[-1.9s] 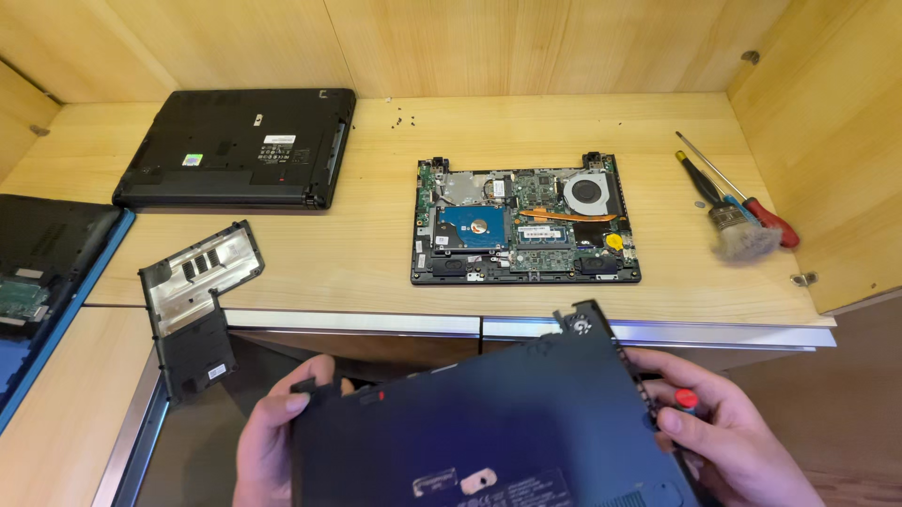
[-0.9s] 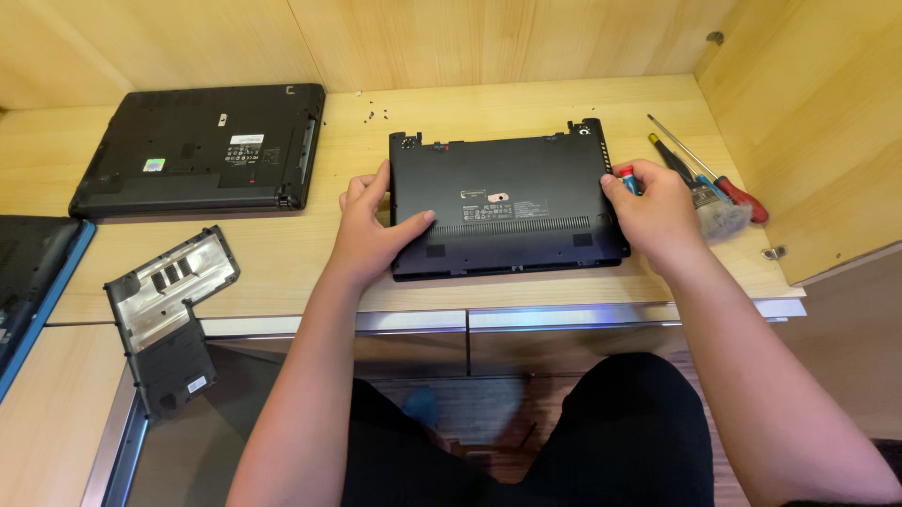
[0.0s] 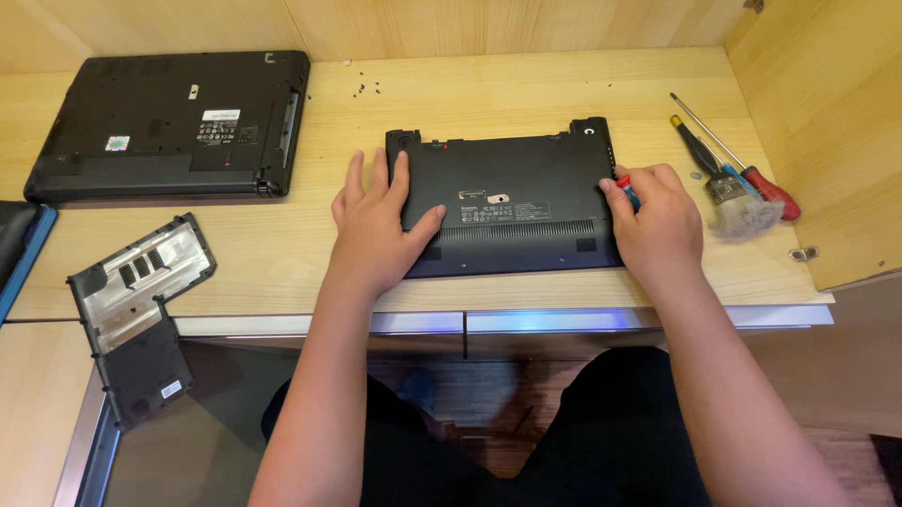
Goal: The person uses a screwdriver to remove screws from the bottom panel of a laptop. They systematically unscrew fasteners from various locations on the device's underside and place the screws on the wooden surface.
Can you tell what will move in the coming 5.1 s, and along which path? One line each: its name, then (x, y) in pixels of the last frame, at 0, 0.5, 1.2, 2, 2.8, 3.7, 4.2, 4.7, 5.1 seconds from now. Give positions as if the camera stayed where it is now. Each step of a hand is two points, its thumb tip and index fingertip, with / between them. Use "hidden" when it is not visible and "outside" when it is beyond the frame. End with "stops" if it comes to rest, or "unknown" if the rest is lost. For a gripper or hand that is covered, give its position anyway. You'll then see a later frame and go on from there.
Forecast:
black laptop bottom cover: (505, 203) (512, 261) (506, 251) (508, 250) (510, 249) (511, 248) (511, 236) stops
blue screwdriver with red cap: (629, 192) (634, 249) (634, 258) (633, 249) (596, 224) (637, 273) stops
left hand: (445, 210)/(403, 158) (456, 277)/(410, 217) (431, 245)/(390, 190) (436, 183)/(424, 164) (444, 172)/(427, 171) (486, 312)/(444, 211) (386, 173)/(367, 150) (367, 101)/(311, 81) (382, 92)/(334, 63)
right hand: (608, 184)/(616, 177) (619, 238)/(632, 215) (595, 236)/(619, 211) (593, 235)/(617, 201) (561, 218)/(567, 182) (585, 268)/(622, 215) (590, 260)/(635, 220) (612, 259)/(634, 222) (611, 259)/(633, 224)

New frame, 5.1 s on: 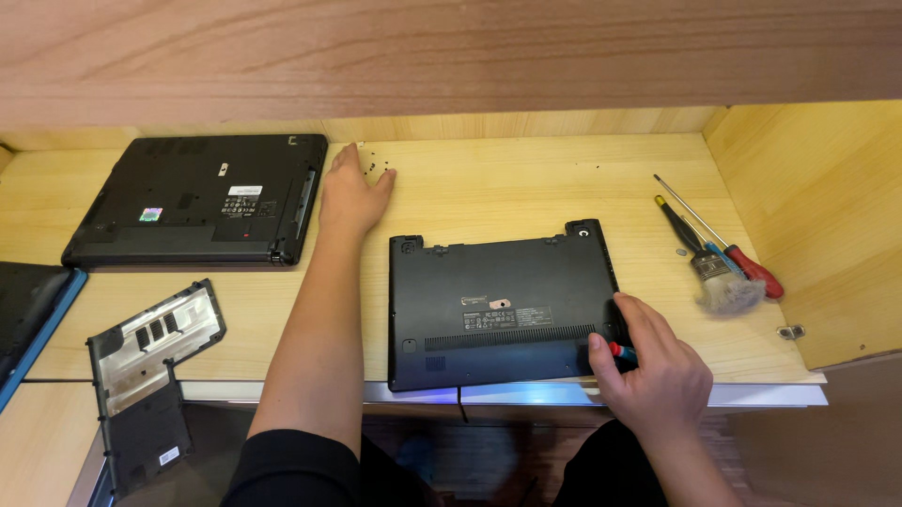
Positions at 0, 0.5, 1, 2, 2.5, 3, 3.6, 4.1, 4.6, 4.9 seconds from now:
blue screwdriver with red cap: (623, 352) (627, 356) (625, 356) (645, 353) (650, 351) (650, 352) (652, 352) (653, 352) (663, 460) outside
left hand: (390, 171)/(350, 145) (393, 179)/(370, 148) (399, 170)/(398, 152) (381, 230)/(387, 197) (375, 308)/(375, 267) (343, 324)/(367, 291) (321, 323)/(324, 309) (302, 316)/(304, 317) (342, 466)/(322, 453) (403, 499)/(392, 481)
right hand: (600, 333)/(620, 299) (608, 328)/(621, 300) (607, 328)/(616, 304) (627, 319)/(633, 298) (626, 321)/(631, 298) (627, 323)/(632, 301) (629, 323)/(633, 303) (630, 323)/(633, 303) (680, 448)/(652, 424) outside

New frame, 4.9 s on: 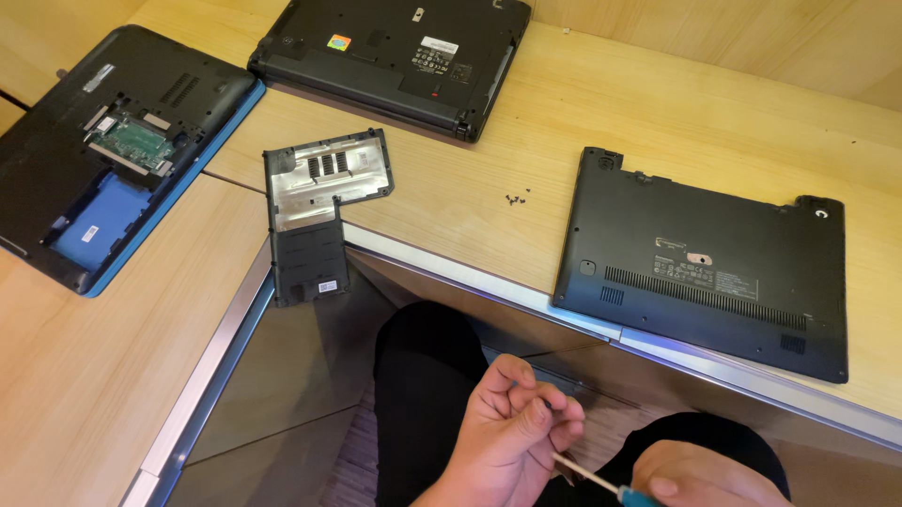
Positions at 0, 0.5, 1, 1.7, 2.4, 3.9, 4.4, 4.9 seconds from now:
blue screwdriver with red cap: (631, 497) (642, 491) (662, 486) (665, 485) (883, 341) (753, 241) (754, 255) (757, 248)
small black screw: (547, 406) (550, 422) (552, 439) (544, 450) (734, 315) hidden hidden hidden
left hand: (545, 406)/(530, 385) (548, 421)/(529, 403) (536, 435)/(526, 438) (536, 452)/(533, 457) (635, 402)/(618, 357) (697, 304)/(698, 257) (694, 307)/(692, 261) (686, 308)/(688, 262)
right hand: (642, 460)/(635, 462) (670, 498)/(638, 485) (668, 470)/(641, 504) outside/(651, 460) outside/(873, 332) (732, 247)/(722, 218) (755, 246)/(752, 203) (745, 235)/(744, 212)

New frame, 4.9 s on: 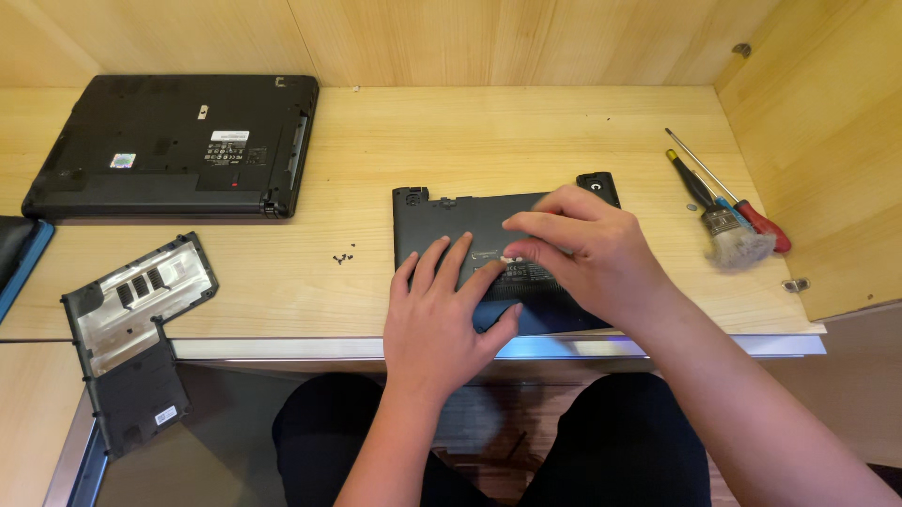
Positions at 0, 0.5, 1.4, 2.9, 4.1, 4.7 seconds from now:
blue screwdriver with red cap: (529, 243) (535, 236) (523, 236) (524, 236) (526, 235) (526, 224)
right hand: (515, 236)/(502, 219) (514, 237)/(522, 218) (511, 221)/(499, 187) (508, 228)/(488, 224) (486, 228)/(508, 228) (516, 235)/(497, 216)

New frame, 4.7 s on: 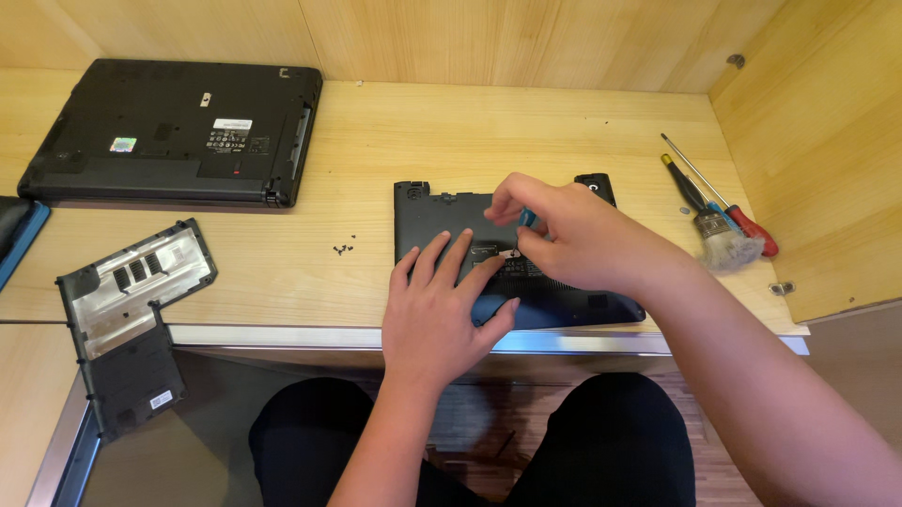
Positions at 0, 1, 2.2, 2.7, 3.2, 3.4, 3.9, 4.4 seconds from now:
blue screwdriver with red cap: (527, 220) (554, 220) (530, 220) (531, 228) (537, 216) (529, 227) (545, 229) (435, 238)
left hand: (511, 299)/(499, 262) (510, 297)/(500, 261) (505, 258)/(468, 211) (499, 258)/(465, 200) (498, 261)/(463, 203) (500, 260)/(462, 204) (503, 258)/(469, 201) (307, 260)/(310, 242)
right hand: (517, 231)/(499, 211) (517, 206)/(554, 217) (511, 223)/(508, 222) (506, 204)/(493, 198) (506, 213)/(501, 193) (545, 224)/(497, 183) (542, 236)/(518, 202) (435, 244)/(436, 220)

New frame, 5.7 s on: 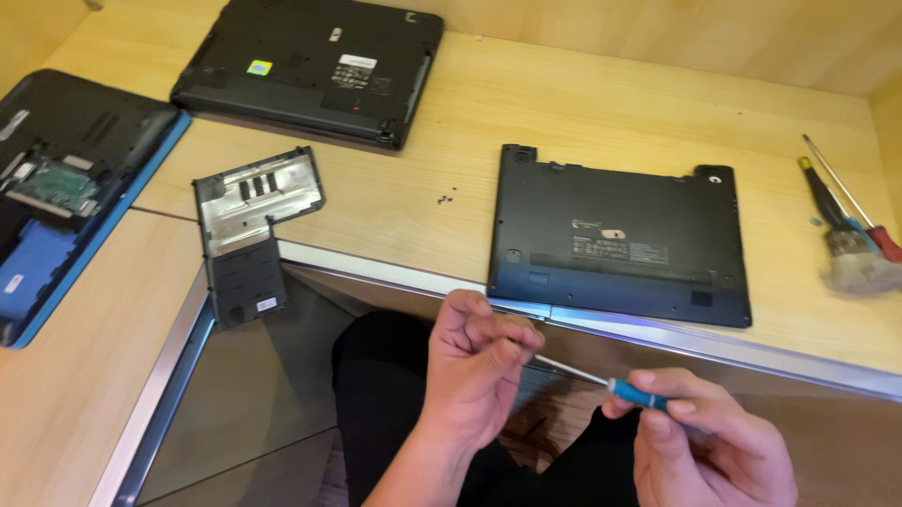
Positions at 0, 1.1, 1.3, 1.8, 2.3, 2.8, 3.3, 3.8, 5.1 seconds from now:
blue screwdriver with red cap: (634, 394) (720, 472) (720, 470) (747, 460) (730, 443) (724, 441) (718, 437) (822, 349) (755, 312)
small black screw: hidden (584, 404) (588, 408) (620, 430) (618, 431) (611, 425) (604, 424) (695, 320) (678, 309)
left hand: (514, 347)/(489, 314) (598, 421)/(573, 391) (598, 424)/(581, 400) (624, 439)/(616, 427) (621, 442)/(615, 430) (624, 449)/(611, 424) (623, 454)/(609, 419) (653, 347)/(653, 312) (650, 338)/(662, 309)
right hand: (654, 415)/(676, 406) (713, 491)/(755, 471) (715, 486)/(750, 468) (762, 482)/(774, 437) (740, 447)/(748, 438) (735, 441)/(746, 435) (731, 440)/(744, 431) (803, 323)/(848, 347) (737, 290)/(757, 308)

